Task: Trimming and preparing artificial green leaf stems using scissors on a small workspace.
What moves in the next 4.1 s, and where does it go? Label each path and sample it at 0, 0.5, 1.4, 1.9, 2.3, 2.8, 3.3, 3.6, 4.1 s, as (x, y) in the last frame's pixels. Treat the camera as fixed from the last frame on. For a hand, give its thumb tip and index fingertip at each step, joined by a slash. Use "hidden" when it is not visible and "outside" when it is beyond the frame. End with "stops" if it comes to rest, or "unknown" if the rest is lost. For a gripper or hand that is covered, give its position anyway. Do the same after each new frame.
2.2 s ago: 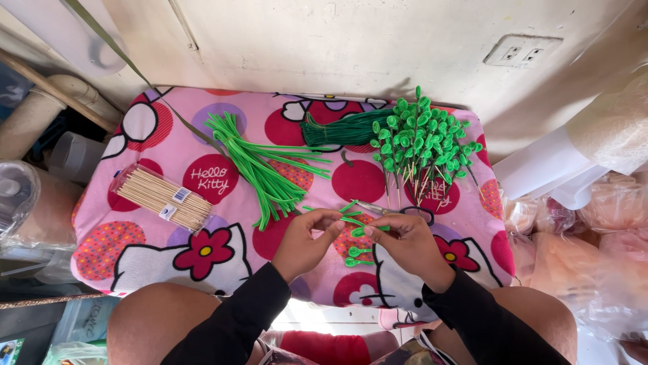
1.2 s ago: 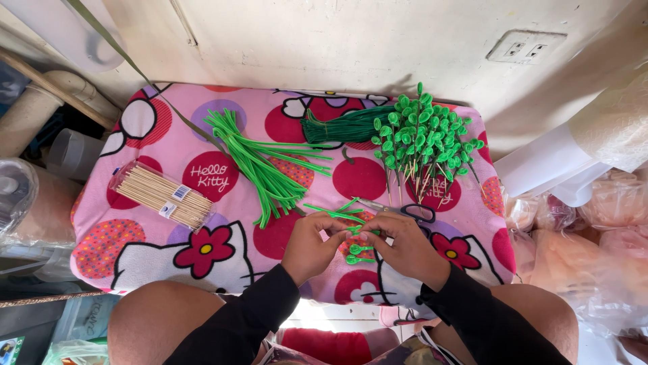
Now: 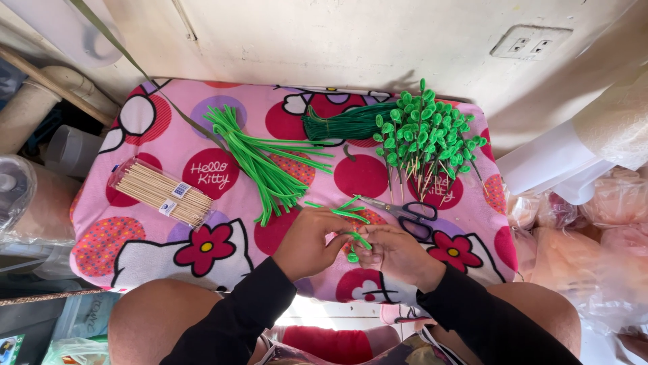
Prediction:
short green pipe cleaner piece: (336, 212) (336, 212) (336, 212) (336, 212) (336, 212) (337, 211) (328, 250) (348, 263) (363, 238)
left hand: (351, 239)/(356, 240) (348, 240)/(355, 238) (354, 245)/(358, 241) (346, 246)/(352, 244) (352, 245)/(355, 242) (350, 255)/(351, 246) (340, 229)/(345, 221) (354, 245)/(357, 238) (352, 224)/(355, 223)
right hand: (361, 238)/(360, 240) (361, 234)/(356, 235) (364, 241)/(372, 256) (357, 243)/(357, 234) (366, 241)/(364, 246) (367, 224)/(363, 216) (359, 225)/(356, 223) (360, 236)/(357, 233) (356, 229)/(363, 216)

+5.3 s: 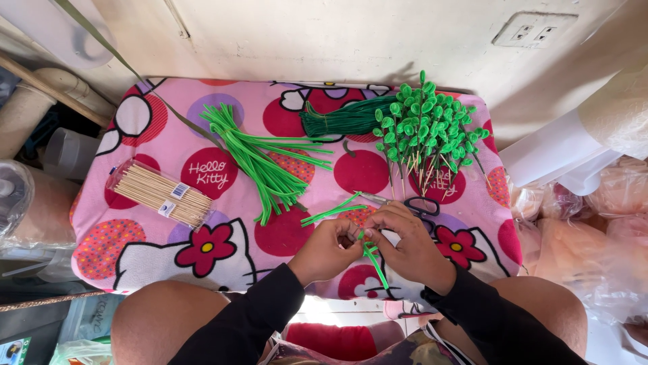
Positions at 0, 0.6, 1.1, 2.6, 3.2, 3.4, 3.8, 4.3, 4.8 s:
short green pipe cleaner piece: (373, 260) (375, 246) (367, 225) (371, 233) (363, 232) (364, 240) (375, 214) (361, 222) (368, 255)
left hand: (363, 244)/(363, 243) (357, 227)/(360, 226) (355, 221)/(356, 219) (359, 235)/(365, 233) (355, 236)/(359, 237) (358, 242)/(363, 241) (360, 243)/(363, 242) (363, 254)/(364, 254) (362, 237)/(366, 236)
right hand: (364, 230)/(367, 230) (371, 225)/(372, 226) (366, 226)/(365, 224) (372, 235)/(371, 237) (371, 234)/(368, 232) (371, 235)/(371, 235) (376, 232)/(368, 232) (366, 244)/(358, 238) (366, 235)/(367, 245)

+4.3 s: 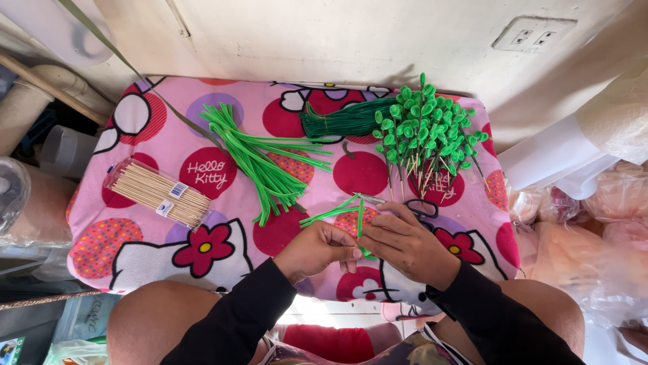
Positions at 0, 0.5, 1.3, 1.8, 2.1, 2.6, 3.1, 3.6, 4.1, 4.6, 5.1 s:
short green pipe cleaner piece: (360, 223) (368, 257) (372, 222) (373, 222) (376, 217) (376, 229) (377, 234) (378, 241) (377, 216) (370, 224) (368, 226)
left hand: (362, 255)/(363, 255) (361, 239)/(365, 238) (349, 244)/(348, 244) (355, 226)/(357, 232) (361, 229)/(360, 221) (357, 243)/(359, 240) (359, 251)/(358, 255) (357, 254)/(363, 258) (349, 214)/(350, 226) (361, 228)/(363, 220) (361, 227)/(362, 224)
right hand: (366, 246)/(358, 240) (366, 236)/(366, 246) (358, 243)/(358, 246) (358, 236)/(357, 241) (363, 230)/(359, 233) (362, 235)/(359, 235) (369, 246)/(365, 247) (370, 255)/(367, 255) (370, 219)/(367, 213) (365, 227)/(357, 230) (363, 229)/(361, 240)

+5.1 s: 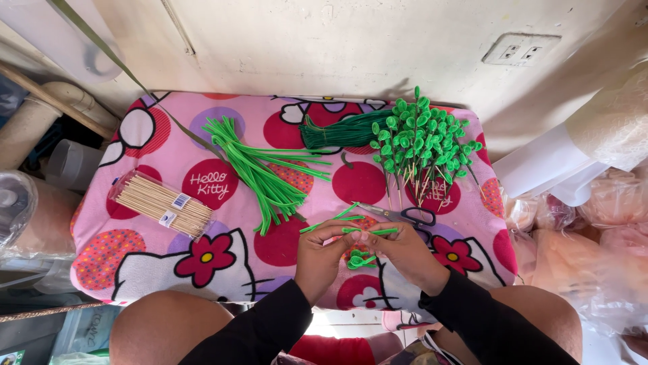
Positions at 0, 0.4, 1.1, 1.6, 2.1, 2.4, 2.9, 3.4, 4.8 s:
left hand: (359, 234)/(360, 231) (357, 238)/(355, 240) (354, 248)/(353, 244) (363, 240)/(364, 233) (362, 237)/(364, 233) (363, 238)/(361, 232) (355, 240)/(356, 242) (362, 257)/(364, 257) (361, 249)/(361, 246)
right hand: (361, 235)/(359, 247) (362, 236)/(361, 237) (361, 241)/(364, 244) (362, 227)/(365, 235) (363, 233)/(365, 238) (363, 231)/(365, 236) (364, 235)/(360, 235) (367, 244)/(363, 234) (368, 249)/(371, 258)

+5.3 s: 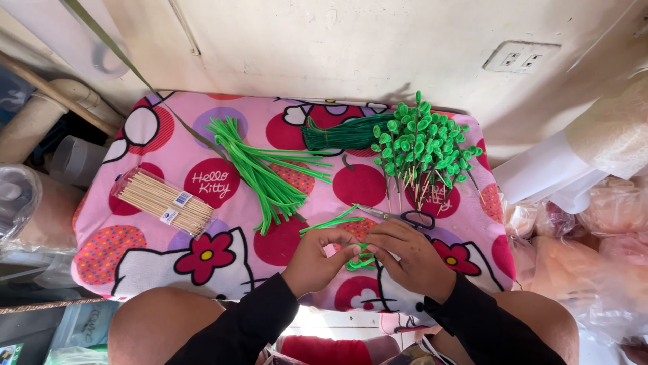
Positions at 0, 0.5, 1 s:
left hand: (362, 247)/(356, 260) (359, 246)/(353, 254) (362, 261)/(358, 261)
right hand: (371, 248)/(363, 240) (361, 255)/(359, 241) (364, 266)/(376, 283)

